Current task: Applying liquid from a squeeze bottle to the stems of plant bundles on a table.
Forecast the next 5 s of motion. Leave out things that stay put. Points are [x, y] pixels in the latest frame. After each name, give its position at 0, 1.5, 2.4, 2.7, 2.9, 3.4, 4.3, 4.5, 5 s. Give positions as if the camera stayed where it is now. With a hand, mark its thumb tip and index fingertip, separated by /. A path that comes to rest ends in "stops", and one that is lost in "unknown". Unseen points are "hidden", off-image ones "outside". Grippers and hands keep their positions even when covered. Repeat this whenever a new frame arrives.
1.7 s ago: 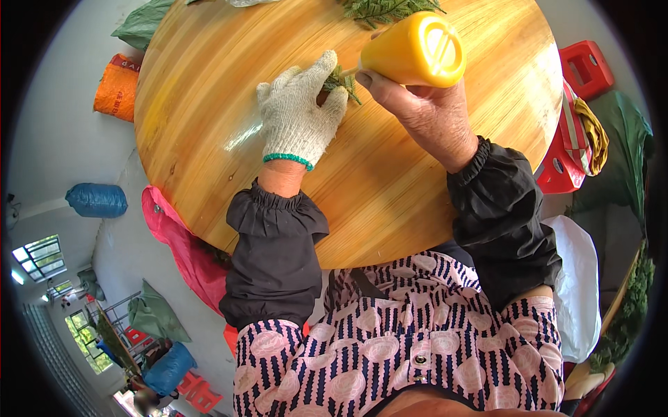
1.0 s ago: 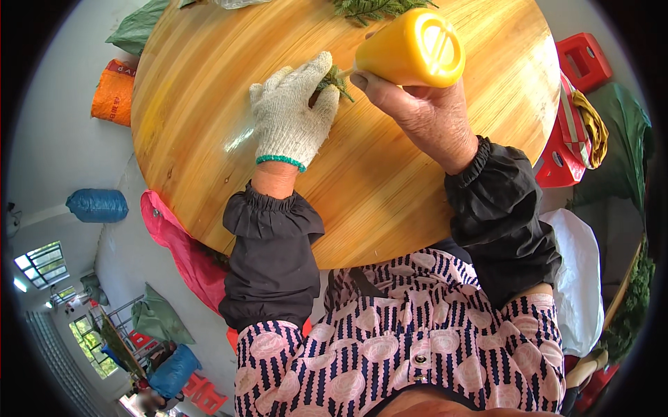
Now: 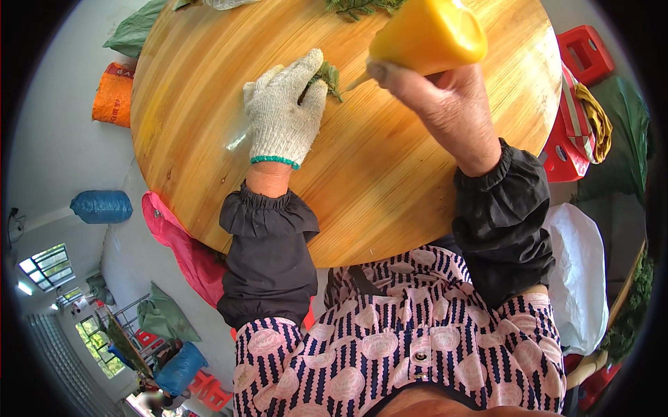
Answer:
yellow squeeze bottle: [423, 38] [492, 27] [469, 12] [448, 14] [427, 17] [402, 26] [418, 25] [422, 25] [429, 26]
left hand: [319, 82]/[317, 58] [316, 15]/outside [333, 60]/[301, 29] [339, 68]/[302, 33] [337, 68]/[301, 34] [340, 71]/[303, 33] [334, 64]/[324, 40] stops
right hand: [385, 67]/[383, 54] [491, 13]/[477, 15] [443, 4]/[439, 3] [406, 25]/[405, 16] [380, 42]/[388, 25] [358, 58]/[368, 29] [372, 53]/[378, 33] [376, 54]/[382, 33] [383, 55]/[390, 34]

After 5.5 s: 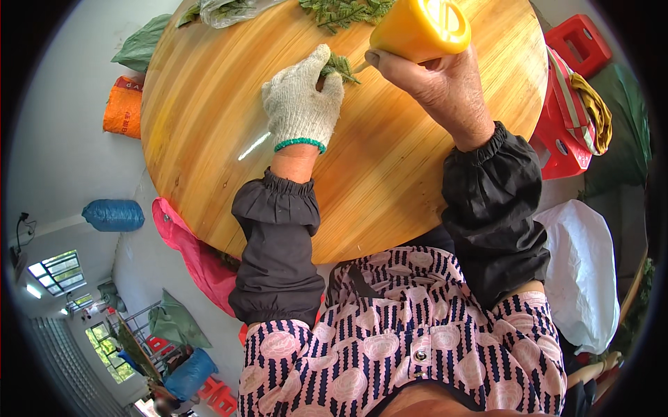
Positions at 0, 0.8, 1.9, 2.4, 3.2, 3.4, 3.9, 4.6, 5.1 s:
yellow squeeze bottle: [417, 29] [468, 15] [495, 33] [488, 29] [482, 27] [482, 24] [461, 20] [430, 14] [385, 39]
green leafy sprig: hidden hidden hidden hidden [319, 83] [323, 84] [292, 87] [307, 88] [318, 86]
left hand: [333, 75]/[325, 56] [320, 75]/[313, 54] [252, 86]/[239, 63] [310, 41]/[308, 40] [300, 81]/[275, 61] [282, 75]/[266, 39] [290, 90]/[284, 62] [309, 91]/[296, 54] [331, 96]/[292, 51]
right hand: [374, 61]/[380, 40] [447, 5]/[444, 8] [488, 14]/[481, 20] [476, 10]/[470, 17] [470, 10]/[463, 15] [467, 6]/[463, 13] [447, 6]/[444, 12] [411, 13]/[403, 15] [343, 71]/[344, 45]

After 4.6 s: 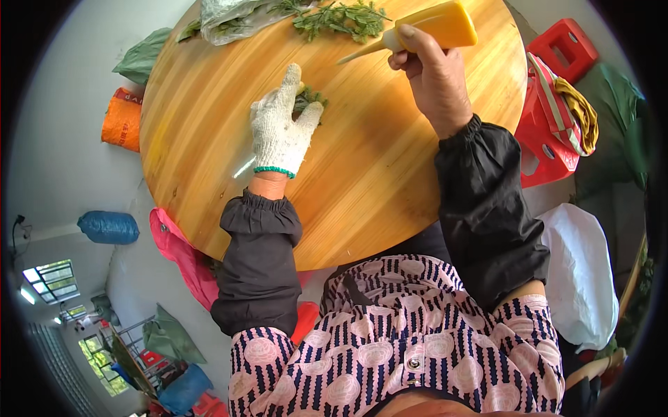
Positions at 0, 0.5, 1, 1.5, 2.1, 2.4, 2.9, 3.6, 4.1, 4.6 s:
yellow squeeze bottle: [430, 29] [387, 53] [378, 57] [377, 58] [377, 57] [376, 60] [379, 63] [386, 70] stops
green leafy sprig: [308, 102] [319, 99] [321, 100] [320, 100] [320, 97] [320, 97] [326, 100] stops
left hand: [310, 105]/[298, 67] [331, 110]/[294, 65] [327, 109]/[296, 64] [333, 108]/[297, 65] [332, 107]/[299, 65] [329, 108]/[303, 67] [328, 107]/[317, 74] [323, 112]/[318, 75] [317, 110]/[318, 74] [312, 112]/[312, 76]
right hand: [412, 28]/[404, 30] [346, 84]/[347, 59] [341, 89]/[344, 54] [338, 92]/[341, 57] [338, 92]/[341, 60] [335, 96]/[343, 72] [336, 100]/[345, 75] [343, 107]/[352, 80] [347, 106]/[354, 82] [355, 86]/[366, 70]

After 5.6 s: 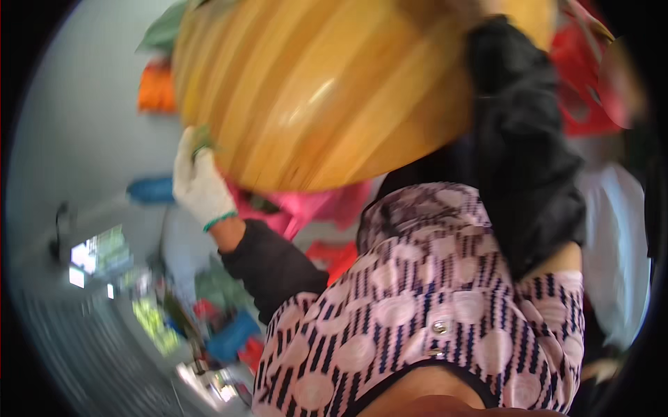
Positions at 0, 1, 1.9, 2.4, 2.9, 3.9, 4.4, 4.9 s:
green leafy sprig: hidden hidden [314, 35] [326, 32] [328, 31] [337, 33] stops
left hand: [204, 147]/[192, 129] outside [306, 46]/[288, 9] [332, 41]/[302, 8] [338, 41]/[307, 10] [333, 43]/[323, 12] stops
right hand: outside outside outside outside [328, 13]/outside [332, 17]/outside [336, 23]/outside [340, 26]/[346, 1]

